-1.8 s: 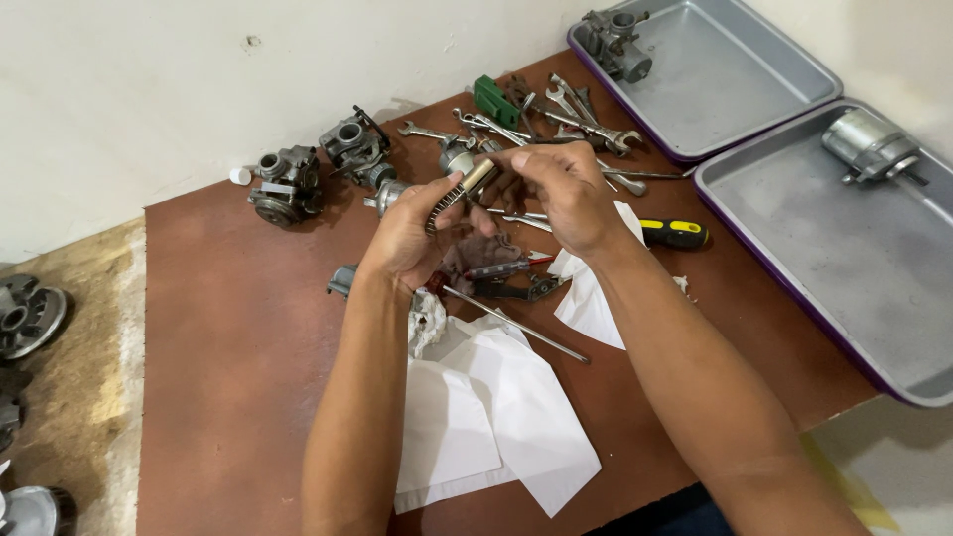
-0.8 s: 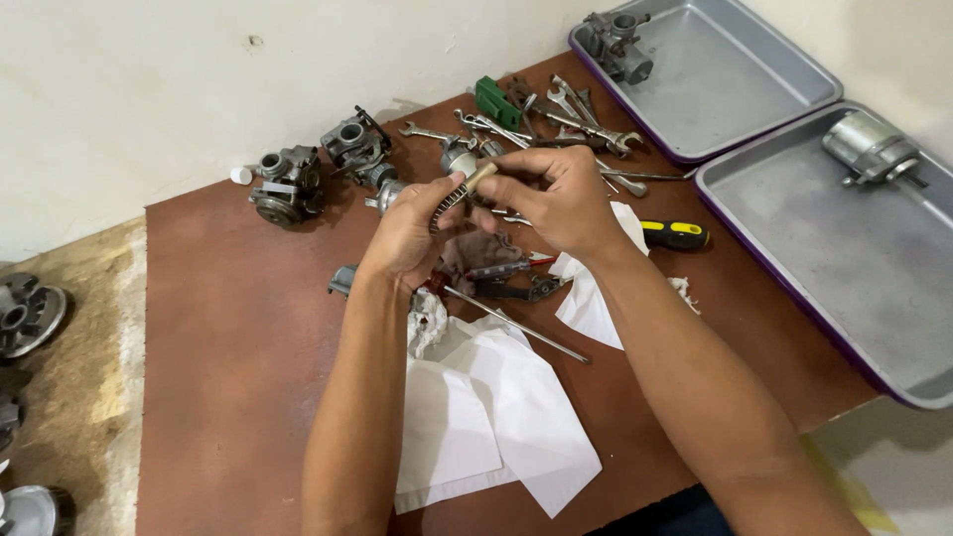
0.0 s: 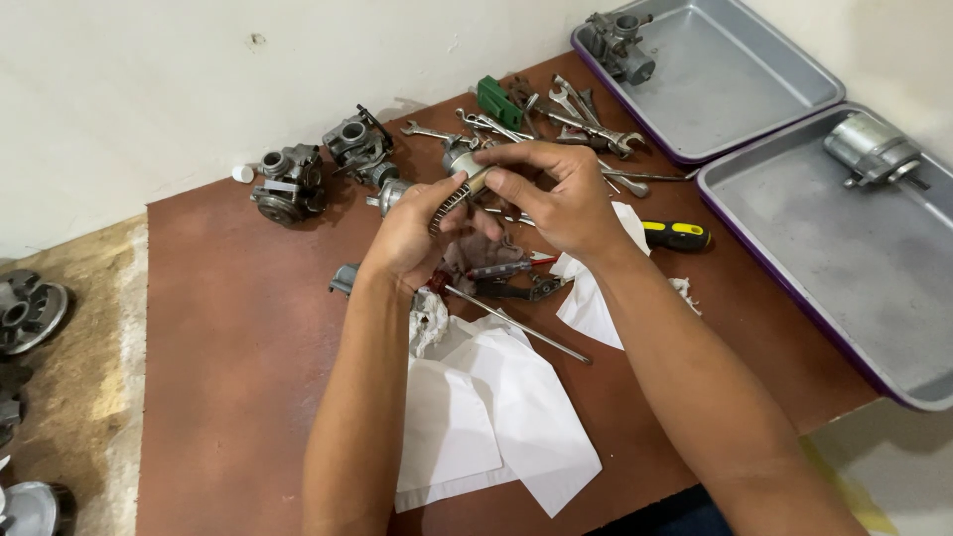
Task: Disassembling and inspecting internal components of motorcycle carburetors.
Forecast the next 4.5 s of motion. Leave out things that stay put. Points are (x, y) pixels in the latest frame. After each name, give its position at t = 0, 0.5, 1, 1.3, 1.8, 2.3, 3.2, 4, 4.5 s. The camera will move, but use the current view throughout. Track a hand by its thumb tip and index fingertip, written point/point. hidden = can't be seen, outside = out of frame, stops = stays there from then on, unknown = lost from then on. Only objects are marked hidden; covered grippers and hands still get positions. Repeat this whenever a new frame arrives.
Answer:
brass throttle slide with coil spring: (466, 191) (475, 201) (478, 210) (482, 204) (472, 212) (477, 222) (472, 355) stops
dark grey carburetor body: (347, 278) (347, 278) (347, 278) (347, 278) (347, 278) (375, 295) (386, 289) (378, 281) (387, 263)
left hand: (461, 165)/(439, 224) (463, 154)/(445, 229) (410, 134)/(464, 236) (318, 125)/(436, 185) (405, 206)/(385, 203) (403, 293)/(399, 247) (406, 305)/(403, 255) (384, 191)/(381, 223) (359, 223)/(390, 189)
right hand: (477, 183)/(473, 165) (490, 223)/(484, 185) (487, 227)/(476, 210) (491, 217)/(482, 201) (487, 221)/(476, 205) (487, 233)/(477, 215) (481, 362)/(479, 349) (410, 298)/(403, 267) (433, 243)/(428, 249)

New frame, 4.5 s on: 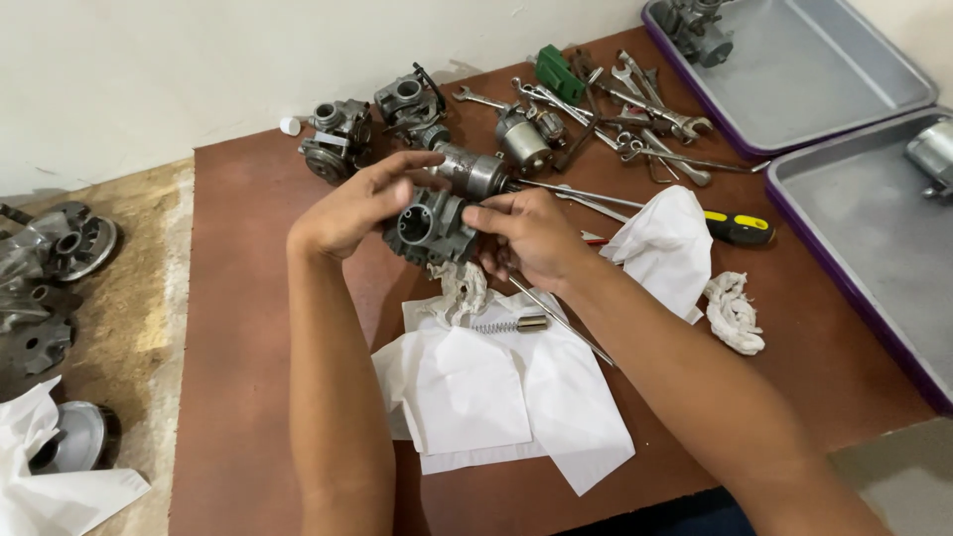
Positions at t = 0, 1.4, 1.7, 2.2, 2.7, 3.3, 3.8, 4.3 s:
dark grey carburetor body: (432, 228) (460, 211) (465, 210) (462, 214) (463, 236) (460, 234) (460, 230) (412, 189)
left hand: (404, 185)/(434, 155) (462, 181)/(454, 183) (469, 183)/(454, 171) (477, 205)/(461, 178) (469, 202)/(461, 191) (470, 203)/(459, 194) (467, 195)/(456, 186) (406, 142)/(399, 153)
right hand: (473, 214)/(468, 220) (590, 136)/(494, 203) (628, 113)/(534, 173) (600, 126)/(498, 198) (488, 279)/(487, 302) (579, 152)/(495, 247) (567, 162)/(499, 240) (541, 332)/(529, 309)

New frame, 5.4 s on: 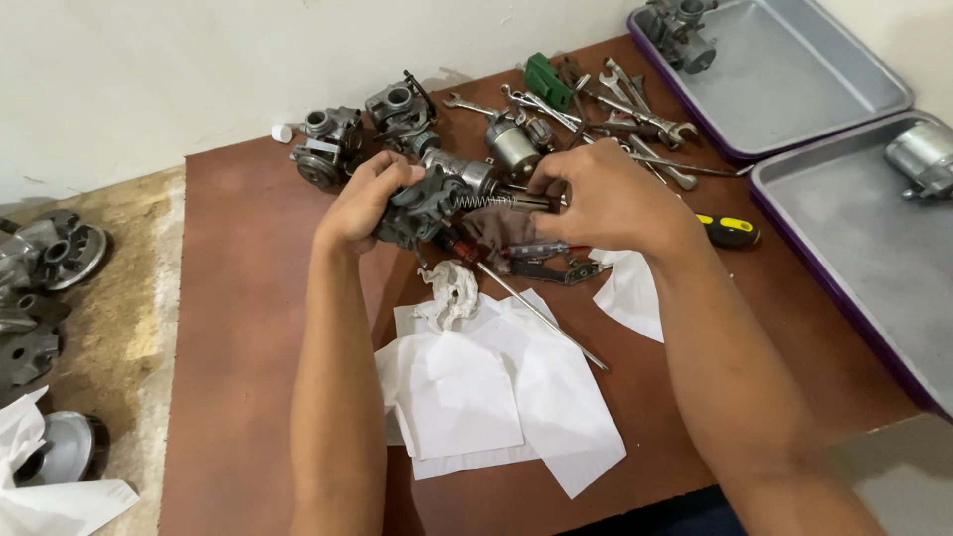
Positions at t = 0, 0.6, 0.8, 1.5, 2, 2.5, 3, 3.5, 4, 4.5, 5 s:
brass throttle slide with coil spring: (506, 201) (492, 211) (487, 216) (485, 221) (484, 223) (484, 225) (478, 219) (487, 193) (487, 189) (487, 192) (485, 178)
dark grey carburetor body: (421, 210) (433, 220) (435, 222) (437, 227) (435, 230) (433, 231) (430, 228) (441, 207) (443, 205) (442, 203) (441, 195)
left hand: (417, 164)/(412, 173) (439, 178)/(426, 182) (439, 179)/(428, 183) (442, 183)/(429, 187) (444, 184)/(433, 189) (445, 184)/(433, 191) (442, 185)/(429, 191) (439, 162)/(446, 167) (438, 163)/(446, 169) (441, 164)/(448, 169) (425, 155)/(421, 150)
right hand: (536, 228)/(540, 203) (503, 228)/(506, 202) (498, 230)/(496, 202) (494, 234)/(491, 217) (487, 236)/(483, 224) (486, 234)/(483, 225) (482, 232)/(474, 218) (496, 207)/(476, 186) (492, 198)/(473, 178) (490, 196)/(475, 183) (495, 180)/(490, 164)

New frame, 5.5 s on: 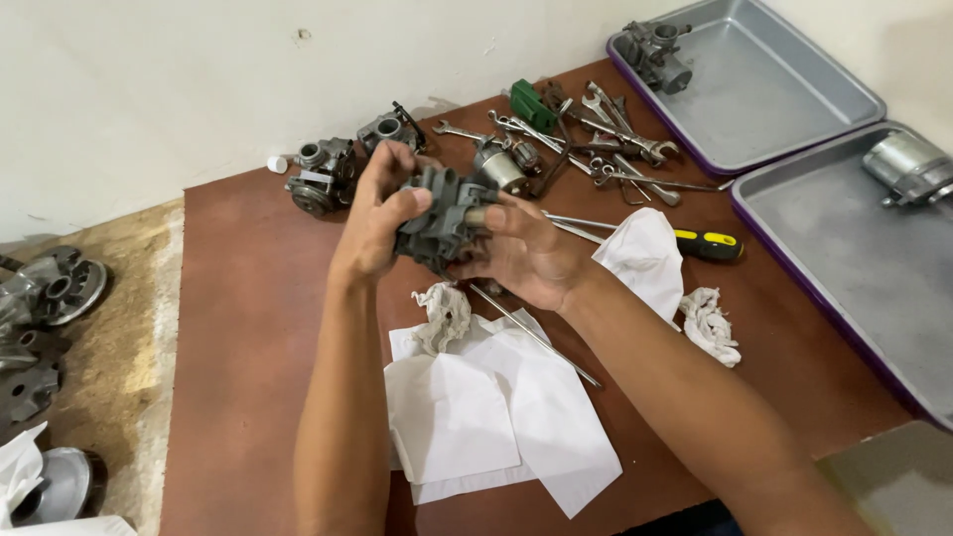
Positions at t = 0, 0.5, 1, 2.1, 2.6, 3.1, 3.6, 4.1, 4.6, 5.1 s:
brass throttle slide with coil spring: (475, 217) (486, 223) (486, 220) (487, 222) (487, 191) (488, 203) (496, 208) hidden hidden hidden
dark grey carburetor body: (442, 219) (449, 223) (453, 221) (456, 220) (445, 202) (449, 208) (452, 210) (455, 206) (458, 200) (457, 198)
left hand: (426, 191)/(413, 165) (435, 190)/(419, 161) (437, 190)/(418, 158) (446, 195)/(420, 164) (431, 171)/(399, 151) (450, 178)/(413, 155) (462, 187)/(418, 157) (466, 192)/(415, 153) (478, 196)/(416, 150) (467, 194)/(411, 154)
right hand: (487, 210)/(454, 195) (498, 215)/(452, 205) (495, 216)/(456, 202) (485, 213)/(458, 203) (493, 198)/(492, 164) (491, 209)/(492, 187) (499, 215)/(505, 192) (503, 218)/(519, 223) (509, 210)/(514, 228) (504, 205)/(515, 230)

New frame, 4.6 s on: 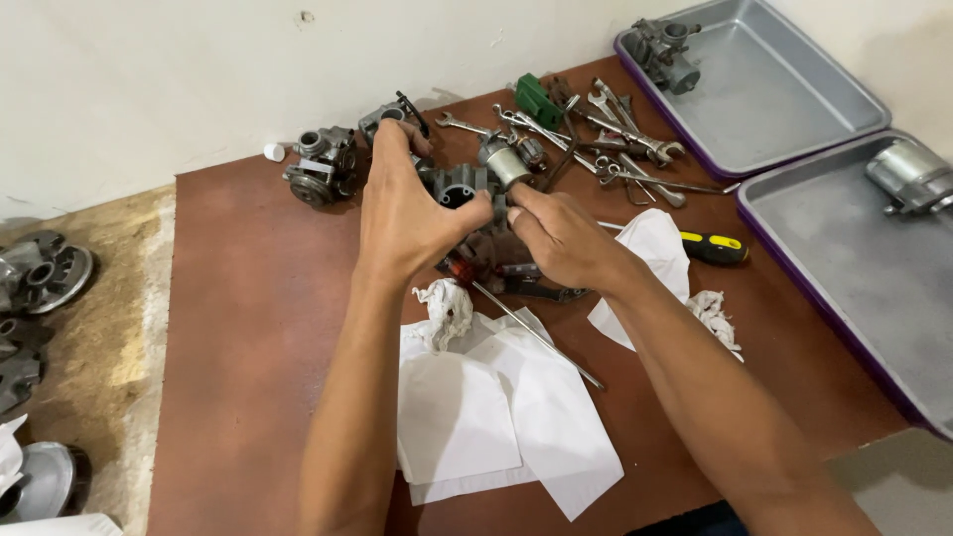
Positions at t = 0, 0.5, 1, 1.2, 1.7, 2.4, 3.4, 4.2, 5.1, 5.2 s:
dark grey carburetor body: (463, 201) (462, 198) (464, 200) (471, 203) (474, 211) (464, 183) (469, 178) (470, 183) stops
left hand: (484, 198)/(423, 149) (472, 195)/(417, 152) (452, 172)/(413, 154) (458, 174)/(420, 157) (469, 183)/(429, 163) (486, 180)/(419, 149) (478, 171)/(416, 146) (469, 169)/(415, 151) (462, 162)/(421, 149) (466, 169)/(425, 151)
right hand: (514, 213)/(518, 231) (509, 207)/(518, 233) (505, 175)/(486, 184) (518, 172)/(471, 188) (517, 188)/(481, 191) (509, 177)/(516, 197) (523, 177)/(525, 180) (518, 178)/(511, 181) (515, 158)/(485, 177) (517, 168)/(488, 179)

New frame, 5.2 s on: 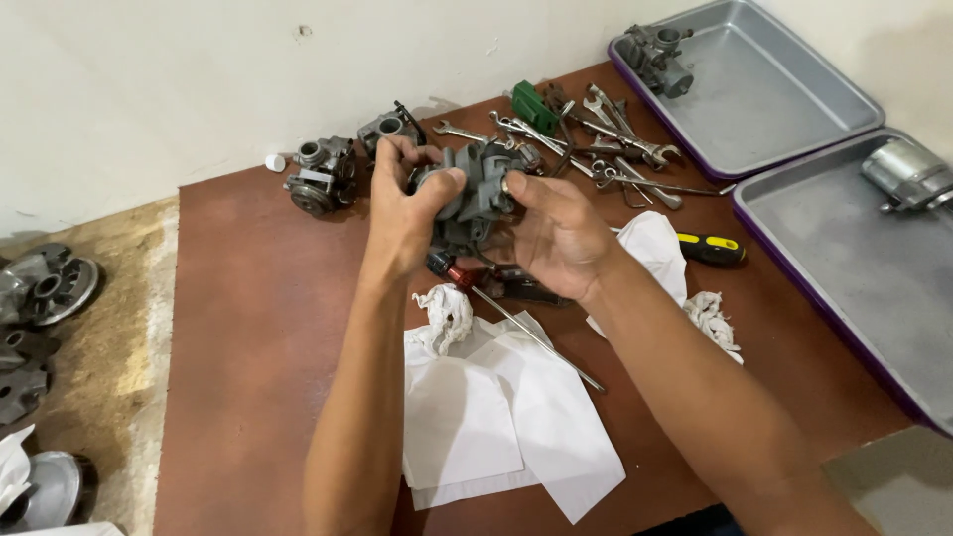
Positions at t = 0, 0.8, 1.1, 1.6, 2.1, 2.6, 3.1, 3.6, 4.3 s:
brass throttle slide with coil spring: (505, 185) (515, 169) (521, 164) (527, 157) (510, 166) (511, 179) (518, 186) (511, 189) (509, 215)
dark grey carburetor body: (468, 194) (468, 176) (463, 171) (463, 167) (455, 180) (457, 196) (464, 205) (456, 210) (456, 227)
left hand: (460, 176)/(419, 158) (429, 142)/(406, 120) (445, 203)/(412, 109) (445, 194)/(423, 93) (379, 114)/(403, 103) (427, 124)/(430, 126) (436, 140)/(444, 151) (442, 125)/(452, 140) (446, 148)/(457, 162)
right hand: (511, 175)/(483, 185) (519, 163)/(518, 166) (527, 175)/(529, 166) (534, 170)/(534, 163) (522, 187)/(510, 166) (517, 185)/(515, 192) (523, 187)/(523, 192) (516, 203)/(513, 184) (522, 213)/(513, 200)

